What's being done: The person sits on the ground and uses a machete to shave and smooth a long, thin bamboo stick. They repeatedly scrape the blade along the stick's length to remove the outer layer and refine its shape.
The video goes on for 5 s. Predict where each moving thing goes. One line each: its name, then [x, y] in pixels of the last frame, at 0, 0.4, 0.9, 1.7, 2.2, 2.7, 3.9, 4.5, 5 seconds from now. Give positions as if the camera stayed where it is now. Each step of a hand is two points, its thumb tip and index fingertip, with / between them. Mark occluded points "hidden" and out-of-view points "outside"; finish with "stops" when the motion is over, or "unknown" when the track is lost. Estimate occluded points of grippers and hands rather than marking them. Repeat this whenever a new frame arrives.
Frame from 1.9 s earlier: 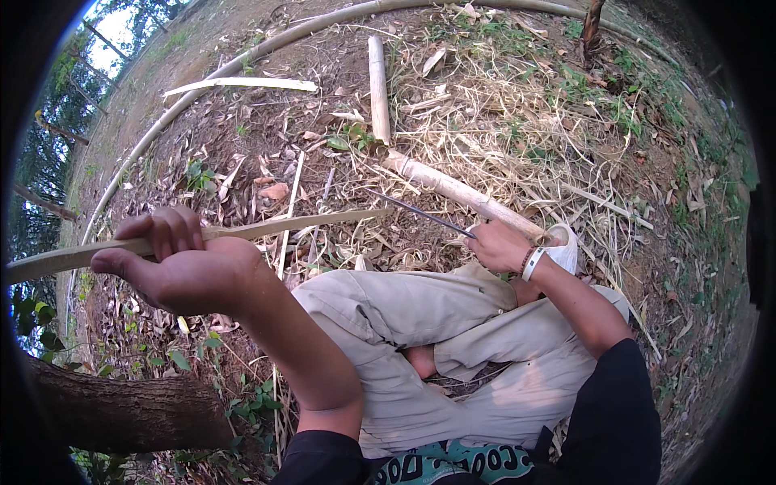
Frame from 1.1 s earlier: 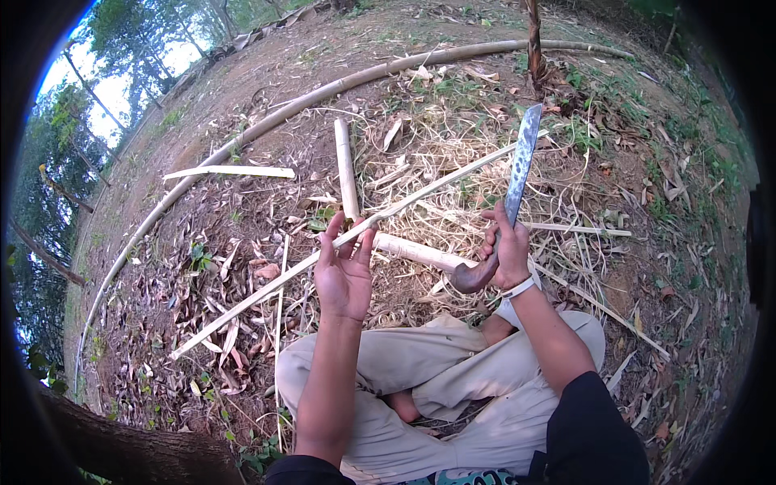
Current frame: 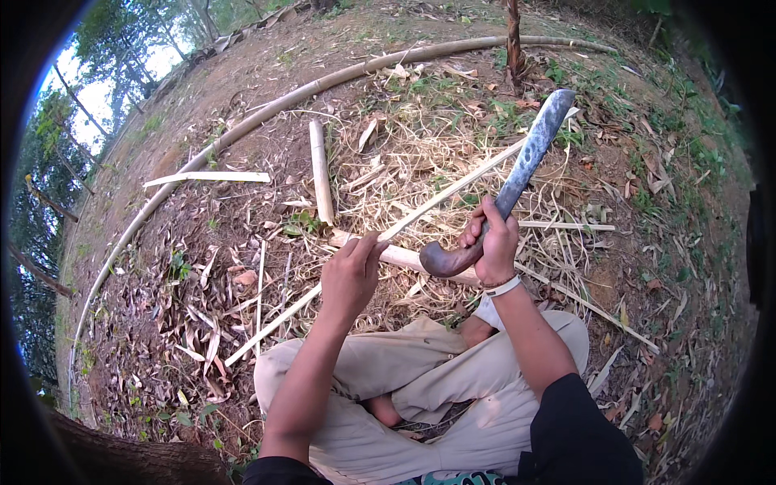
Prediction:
machete with curved wooden handle: [517, 184] [586, 163] [368, 221] [400, 231] [472, 154] [386, 291] [383, 308] [368, 285] [421, 220]
long thin bamboo strip: [393, 232] [271, 188] [344, 215] [364, 226] [299, 296] [367, 304] [349, 305] [335, 317] [324, 357]
left hand: [381, 245]/[376, 235] [267, 207]/[269, 209] [331, 230]/[339, 233] [354, 240]/[360, 239] [301, 306]/[306, 315] [357, 328]/[356, 350] [322, 389]/[327, 410] [308, 416]/[310, 433] [290, 461]/[296, 471]
right hand: [490, 196]/[481, 212] [569, 170]/[547, 177] [403, 252]/[427, 259] [432, 248]/[460, 242] [488, 191]/[490, 216] [422, 307]/[447, 293] [428, 311]/[449, 281] [422, 299]/[445, 291] [461, 235]/[481, 245]

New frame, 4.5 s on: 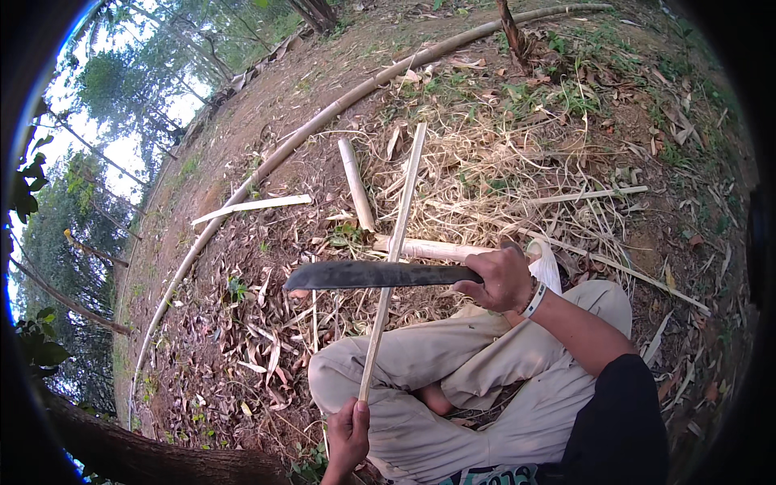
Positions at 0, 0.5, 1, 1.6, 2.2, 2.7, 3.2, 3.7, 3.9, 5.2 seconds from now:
machete with curved wooden handle: [406, 275] [452, 211] [408, 263] [483, 179] [403, 324] [432, 225] [388, 324] [425, 321] [427, 327] [473, 174]
long thin bamboo strip: [382, 310] [377, 351] [359, 337] [364, 359] [406, 320] [395, 309] [375, 306] [384, 310] [384, 320] [343, 369]
left hand: [360, 404]/[363, 422] [344, 451]/[350, 462] [354, 414]/[353, 430] [353, 428]/[357, 438] [388, 355]/[395, 358] [386, 360]/[390, 346] [367, 344]/[374, 336] [374, 365]/[377, 357] [373, 380]/[376, 371] [394, 360]/[384, 359]
right hand: [456, 281]/[480, 273] [490, 218]/[514, 226] [452, 285]/[476, 277] [503, 200]/[519, 228] [448, 326]/[475, 307] [474, 250]/[493, 255] [438, 330]/[465, 313] [465, 321]/[490, 284] [467, 309]/[491, 278] [493, 224]/[509, 238]

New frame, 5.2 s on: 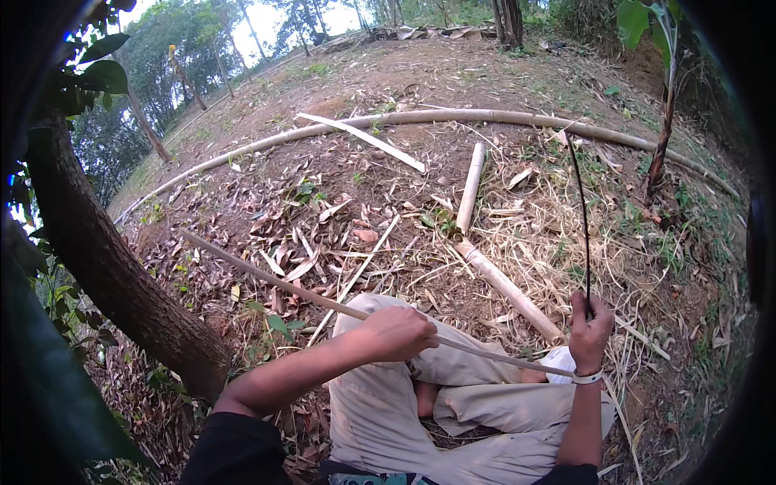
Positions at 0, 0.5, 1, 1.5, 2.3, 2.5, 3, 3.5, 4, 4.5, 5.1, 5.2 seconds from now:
machete with curved wooden handle: [587, 249] [552, 243] [620, 190] [605, 227] [519, 275] [529, 274] [514, 279] [528, 276] [488, 295] [503, 284] [521, 279] [511, 280]
long thin bamboo strip: [382, 323] [446, 213] [563, 188] [524, 210] [510, 259] [501, 275] [483, 291] [485, 307] [473, 301] [478, 301] [465, 302] [464, 291]
left hand: [432, 344]/[421, 338] [499, 275]/[490, 265] [541, 120]/[548, 84] [529, 220]/[532, 224] [498, 278]/[487, 290] [490, 287]/[478, 299] [486, 294]/[477, 306] [492, 302]/[484, 316] [481, 302]/[471, 318] [479, 310]/[467, 326] [451, 321]/[438, 334] [444, 320]/[431, 333]
right hand: [577, 293]/[577, 312] [549, 297]/[551, 299] [559, 236]/[565, 231] [557, 262]/[551, 271] [537, 304]/[551, 316] [543, 300]/[559, 311] [526, 299]/[543, 311] [533, 294]/[546, 307] [507, 308]/[524, 315] [521, 300]/[533, 315] [527, 301]/[536, 318] [518, 309]/[530, 322]

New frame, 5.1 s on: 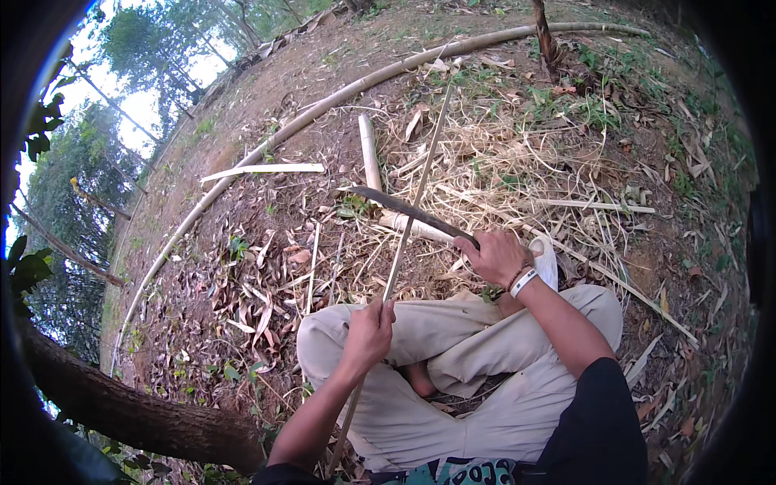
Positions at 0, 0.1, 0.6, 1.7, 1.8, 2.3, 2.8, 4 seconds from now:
machete with curved wooden handle: [439, 224] [429, 231] [421, 253] [411, 252] [401, 256] [477, 173] [453, 161] [388, 275]
long thin bamboo strip: [393, 278] [386, 268] [383, 273] [404, 290] [401, 286] [343, 288] [401, 282] [375, 277]
left hand: [388, 302]/[386, 319] [381, 305]/[380, 322] [380, 300]/[376, 318] [401, 308]/[396, 324] [400, 308]/[393, 325] [344, 345]/[342, 363] [379, 345]/[380, 366] [374, 281]/[382, 286]
right hand: [455, 243]/[479, 250] [449, 255]/[473, 259] [445, 267]/[471, 264] [432, 268]/[459, 265] [428, 270]/[455, 266] [479, 199]/[496, 220] [456, 223]/[464, 240] [423, 289]/[451, 286]

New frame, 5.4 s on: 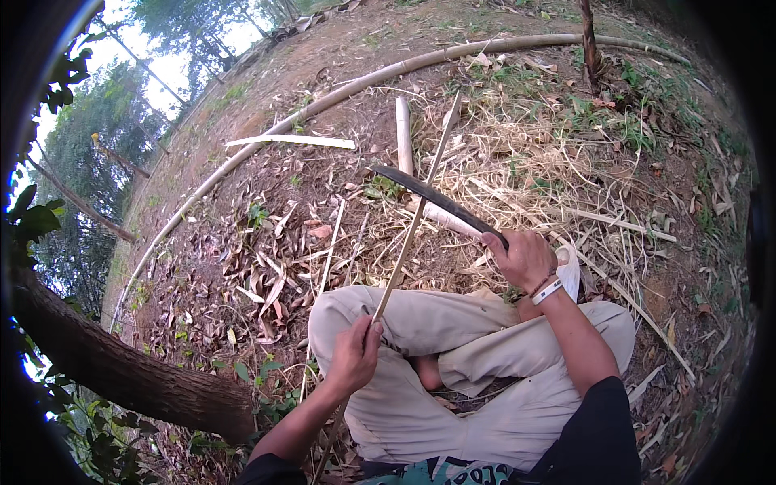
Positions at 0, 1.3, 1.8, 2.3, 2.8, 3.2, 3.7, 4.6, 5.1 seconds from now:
machete with curved wooden handle: [461, 213] [573, 171] [553, 168] [414, 238] [392, 290] [399, 282] [446, 207] [417, 248] [419, 257]
long thin bamboo strip: [389, 290] [363, 280] [331, 289] [362, 283] [406, 279] [406, 283] [399, 291] [415, 298] [412, 294]
left hand: [378, 326]/[377, 330] [328, 358]/[339, 364] [322, 339]/[314, 341] [363, 299]/[368, 294] [403, 305]/[406, 317] [397, 312]/[408, 315] [382, 320]/[395, 307] [410, 317]/[406, 329] [399, 327]/[397, 335]
right hand: [476, 250]/[500, 260] [563, 184]/[561, 206] [548, 193]/[549, 212] [457, 271]/[476, 276] [428, 307]/[458, 298] [440, 293]/[472, 283] [475, 240]/[490, 255] [451, 276]/[477, 276] [457, 273]/[479, 273]

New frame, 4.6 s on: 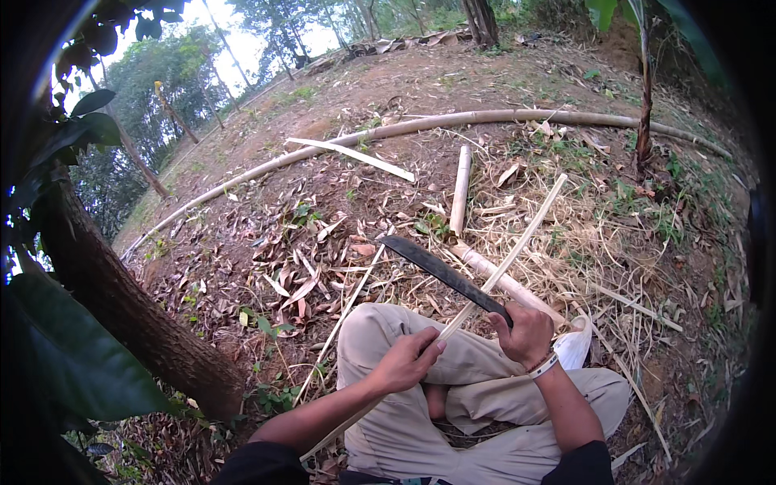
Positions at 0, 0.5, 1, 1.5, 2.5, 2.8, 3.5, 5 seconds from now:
machete with curved wooden handle: [463, 286] [462, 294] [511, 249] [485, 271] [496, 261] [542, 229] [550, 231] [442, 301]
long thin bamboo strip: [451, 329] [450, 324] [426, 348] [414, 322] [426, 313] [415, 327] [401, 326] [468, 282]
left hand: [443, 344]/[435, 354] [431, 350]/[425, 357] [416, 362]/[410, 370] [382, 362]/[373, 374] [367, 382]/[361, 390] [351, 396]/[347, 407] [337, 398]/[331, 409] [454, 318]/[456, 316]
right hand: [487, 317]/[507, 324] [493, 316]/[509, 321] [525, 284]/[535, 301] [513, 297]/[527, 306] [516, 300]/[527, 310] [548, 268]/[552, 288] [561, 266]/[560, 291] [475, 326]/[502, 325]

